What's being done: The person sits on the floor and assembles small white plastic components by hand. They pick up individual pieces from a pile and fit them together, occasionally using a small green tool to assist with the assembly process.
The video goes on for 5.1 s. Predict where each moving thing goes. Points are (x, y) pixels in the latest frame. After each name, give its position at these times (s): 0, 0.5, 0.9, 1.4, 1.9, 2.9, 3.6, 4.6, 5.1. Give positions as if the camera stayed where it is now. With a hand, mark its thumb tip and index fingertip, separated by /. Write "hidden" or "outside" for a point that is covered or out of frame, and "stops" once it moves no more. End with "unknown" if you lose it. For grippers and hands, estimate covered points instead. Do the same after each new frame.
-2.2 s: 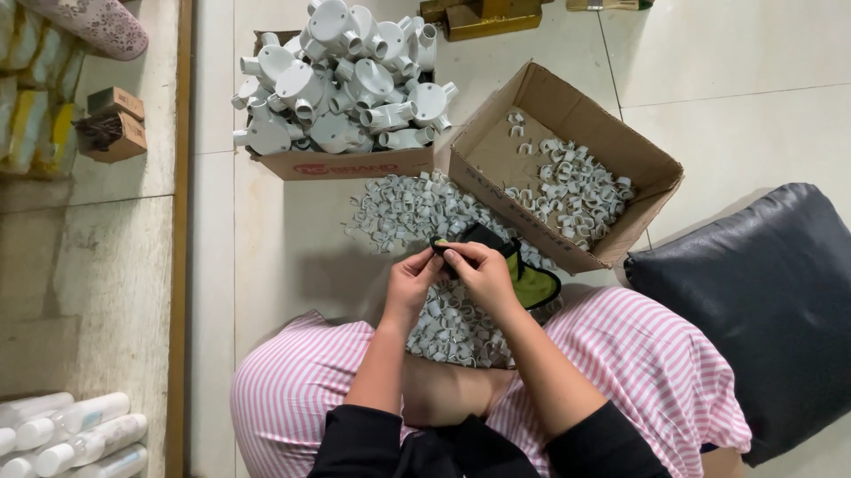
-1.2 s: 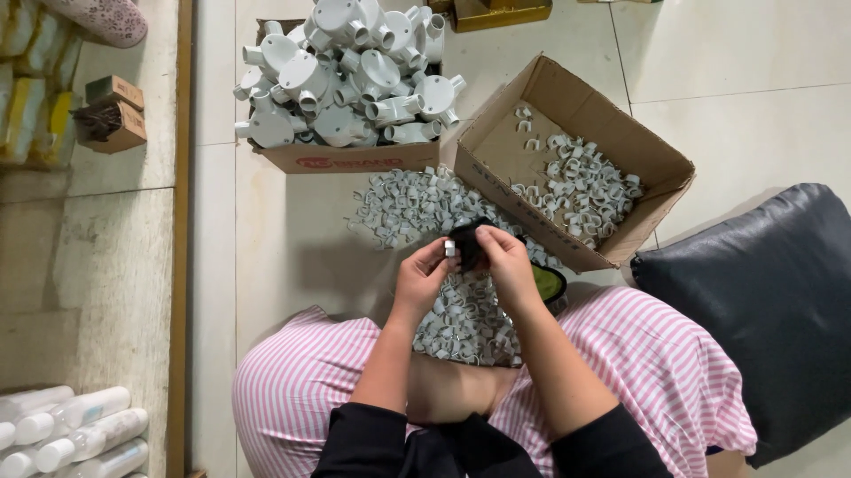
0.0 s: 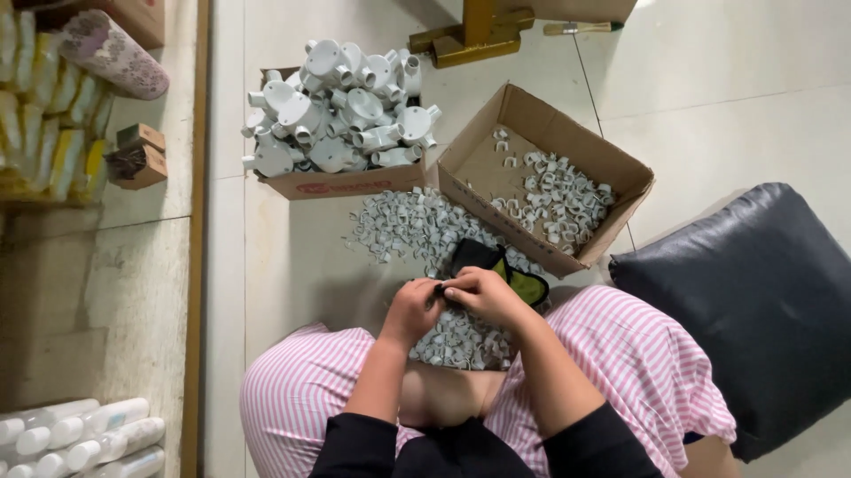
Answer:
black and green cloth: (497, 274) (492, 272) (493, 273) (507, 273) (490, 266) (477, 266) (488, 271) stops
small white plastic clip: (434, 274) (440, 286) (440, 285) (485, 221) hidden hidden hidden hidden hidden
small white plastic clip: hidden hidden hidden hidden hidden (427, 286) (430, 279) (428, 268) (427, 283)
left hand: (445, 296)/(445, 287) (436, 295)/(437, 291) (435, 293)/(435, 291) (473, 229)/(473, 226) (393, 303)/(371, 251) (440, 298)/(425, 262) (440, 283)/(431, 261) (426, 274)/(420, 256) (432, 279)/(435, 259)
right hand: (447, 294)/(439, 285) (461, 290)/(457, 279) (450, 291)/(450, 287) (453, 279)/(453, 276) (476, 256)/(474, 251) (463, 263)/(463, 258) (440, 284)/(437, 271) (452, 274)/(445, 267) (435, 289)/(431, 277)

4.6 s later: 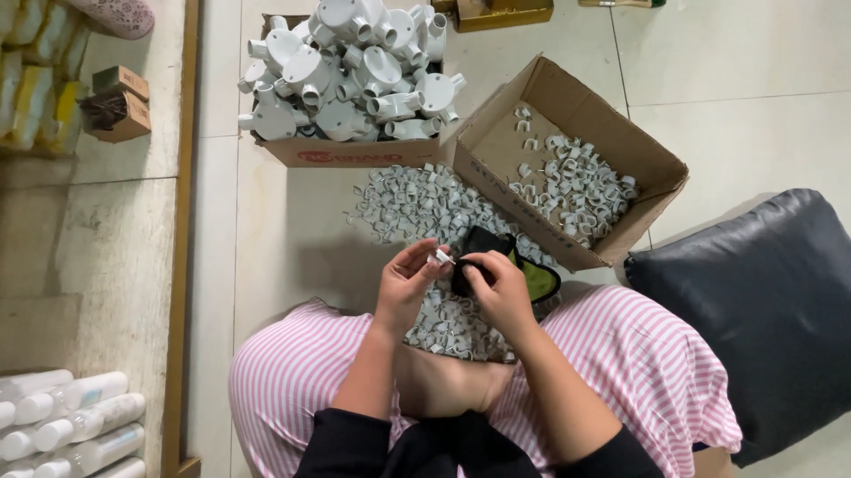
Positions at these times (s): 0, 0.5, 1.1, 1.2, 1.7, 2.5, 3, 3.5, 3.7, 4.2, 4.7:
small white plastic clip: (441, 256) (438, 272) (440, 251) (444, 252) (448, 261) (455, 276) (447, 261) (450, 268) (451, 271) (454, 279) (454, 268)
left hand: (439, 263)/(434, 243) (444, 267)/(449, 246) (431, 252)/(442, 247) (439, 257)/(446, 247) (454, 270)/(453, 251) (461, 282)/(458, 257) (447, 268)/(442, 250) (462, 295)/(459, 264) (465, 303)/(464, 269) (457, 281)/(456, 252) (450, 271)/(447, 253)
right hand: (468, 265)/(461, 256) (448, 280)/(446, 267) (445, 278)/(445, 254) (449, 274)/(449, 250) (462, 274)/(456, 268) (469, 278)/(464, 268) (455, 278)/(448, 259) (465, 283)/(454, 281) (469, 284)/(458, 283) (487, 254)/(481, 241) (466, 262)/(458, 242)

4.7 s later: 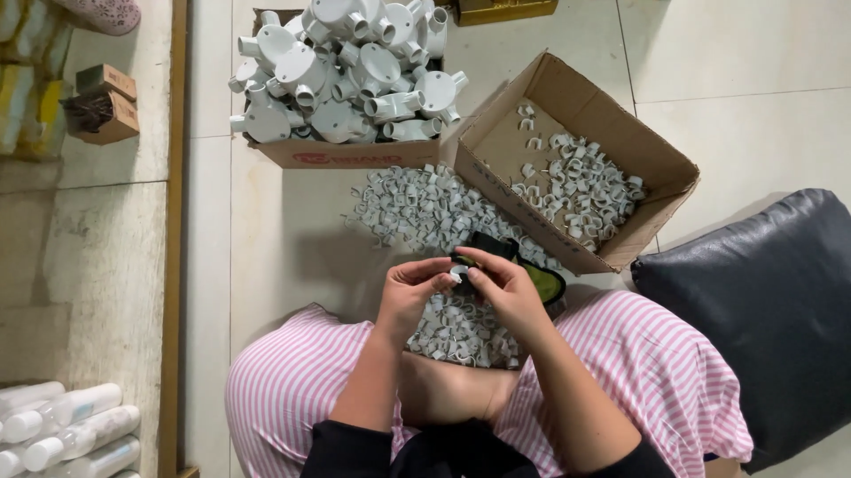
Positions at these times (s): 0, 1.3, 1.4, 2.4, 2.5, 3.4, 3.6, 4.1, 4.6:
left hand: (453, 277)/(449, 258) (451, 272)/(450, 261) (452, 270)/(450, 256) (432, 292)/(428, 281) (430, 288)/(428, 279) (446, 264)/(442, 250) (434, 253)/(441, 258) (451, 264)/(448, 294) (448, 271)/(443, 294)
right hand: (469, 271)/(461, 249) (467, 280)/(461, 262) (470, 275)/(463, 258) (501, 244)/(493, 233) (485, 258)/(478, 244) (446, 284)/(443, 257) (450, 281)/(448, 263) (462, 268)/(455, 257) (477, 254)/(478, 248)

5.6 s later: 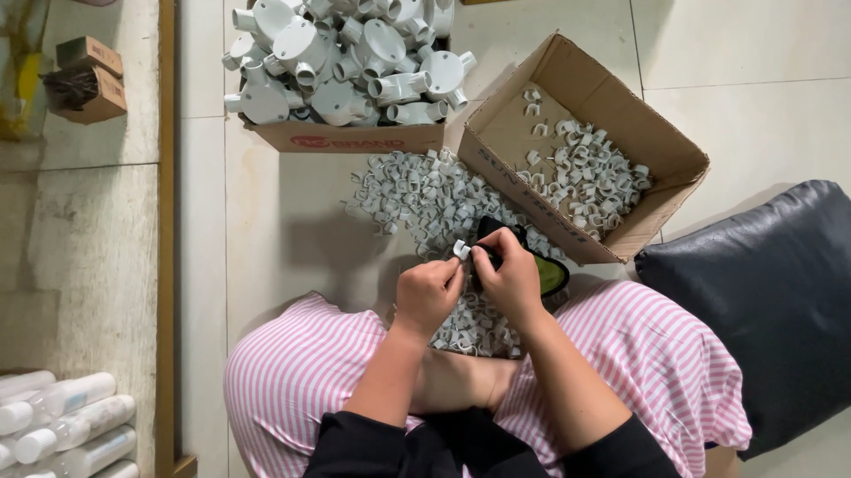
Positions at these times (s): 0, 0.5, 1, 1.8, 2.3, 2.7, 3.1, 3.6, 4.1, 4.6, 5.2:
small white plastic clip: (461, 248) (461, 249) (464, 251) (470, 256) (459, 253) (473, 264) (480, 264) (476, 260) (465, 253) (467, 256) (474, 249)
right hand: (479, 248)/(482, 245) (478, 249)/(485, 244) (484, 247)/(488, 243) (486, 248)/(482, 239) (481, 266)/(459, 239) (487, 265)/(469, 246) (488, 261)/(473, 251) (524, 224)/(514, 216) (483, 250)/(478, 238) (474, 257)/(475, 248) (467, 257)/(470, 238)

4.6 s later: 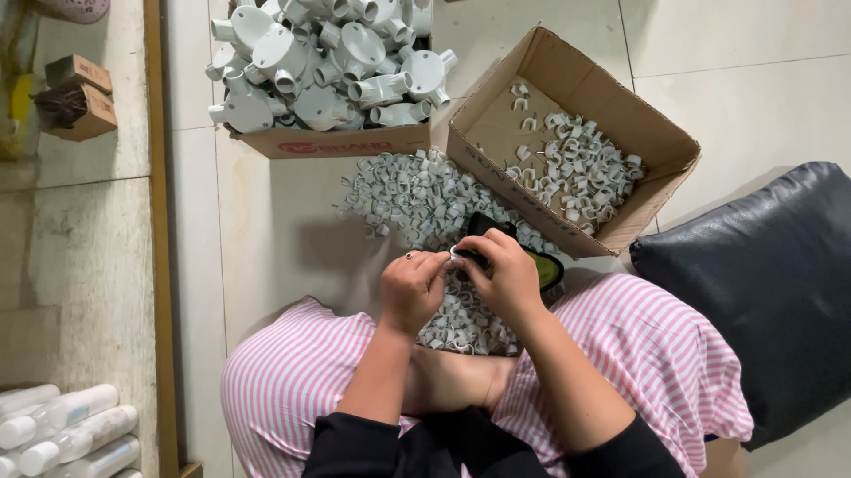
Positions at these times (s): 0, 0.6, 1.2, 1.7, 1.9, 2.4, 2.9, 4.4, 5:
left hand: (449, 260)/(450, 255) (453, 258)/(453, 253) (436, 281)/(439, 276) (449, 260)/(444, 246) (453, 258)/(445, 240) (438, 263)/(442, 236) (436, 272)/(448, 248) (442, 267)/(443, 255) (452, 263)/(453, 254)
right hand: (461, 256)/(462, 247) (453, 256)/(457, 236) (573, 199)/(548, 193) (504, 232)/(514, 219) (470, 245)/(480, 228) (448, 258)/(445, 248) (462, 274)/(456, 263) (477, 234)/(470, 232) (456, 266)/(445, 262)

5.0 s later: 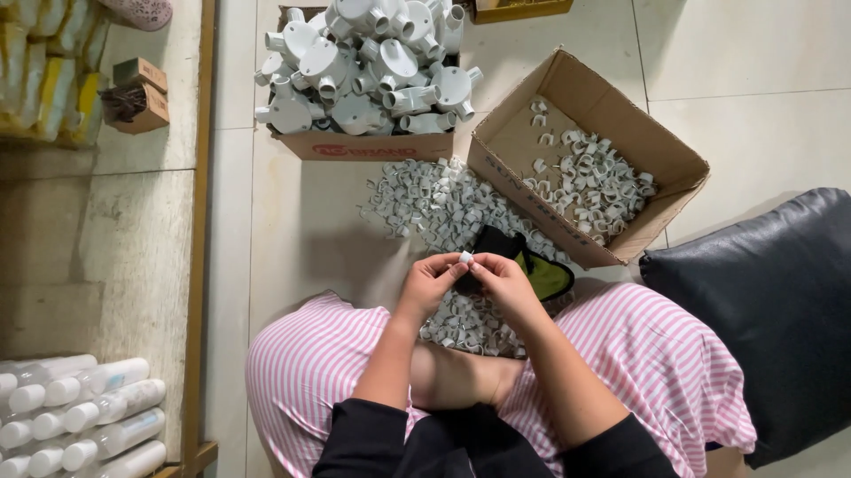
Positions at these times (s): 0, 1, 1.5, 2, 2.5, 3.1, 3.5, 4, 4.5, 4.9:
black and green cloth: (519, 263) (509, 247) (507, 252) (505, 256) (510, 256) stops
small white plastic clip: (465, 258) (527, 211) hidden hidden hidden hidden hidden hidden hidden hidden
left hand: (469, 262)/(469, 254) (463, 260)/(469, 256) (447, 275)/(449, 254) (459, 255)/(459, 246) (452, 255)/(460, 243) (451, 252)/(453, 246) (460, 261)/(458, 242) (452, 252)/(450, 238) (460, 261)/(454, 236) (457, 254)/(452, 244)
right hand: (472, 265)/(461, 261) (532, 217)/(519, 217) (503, 250)/(511, 225) (489, 245)/(491, 227) (474, 249)/(468, 230) (459, 269)/(462, 252) (467, 264)/(465, 255) (474, 267)/(471, 263) (470, 260)/(466, 246) (475, 259)/(473, 252)

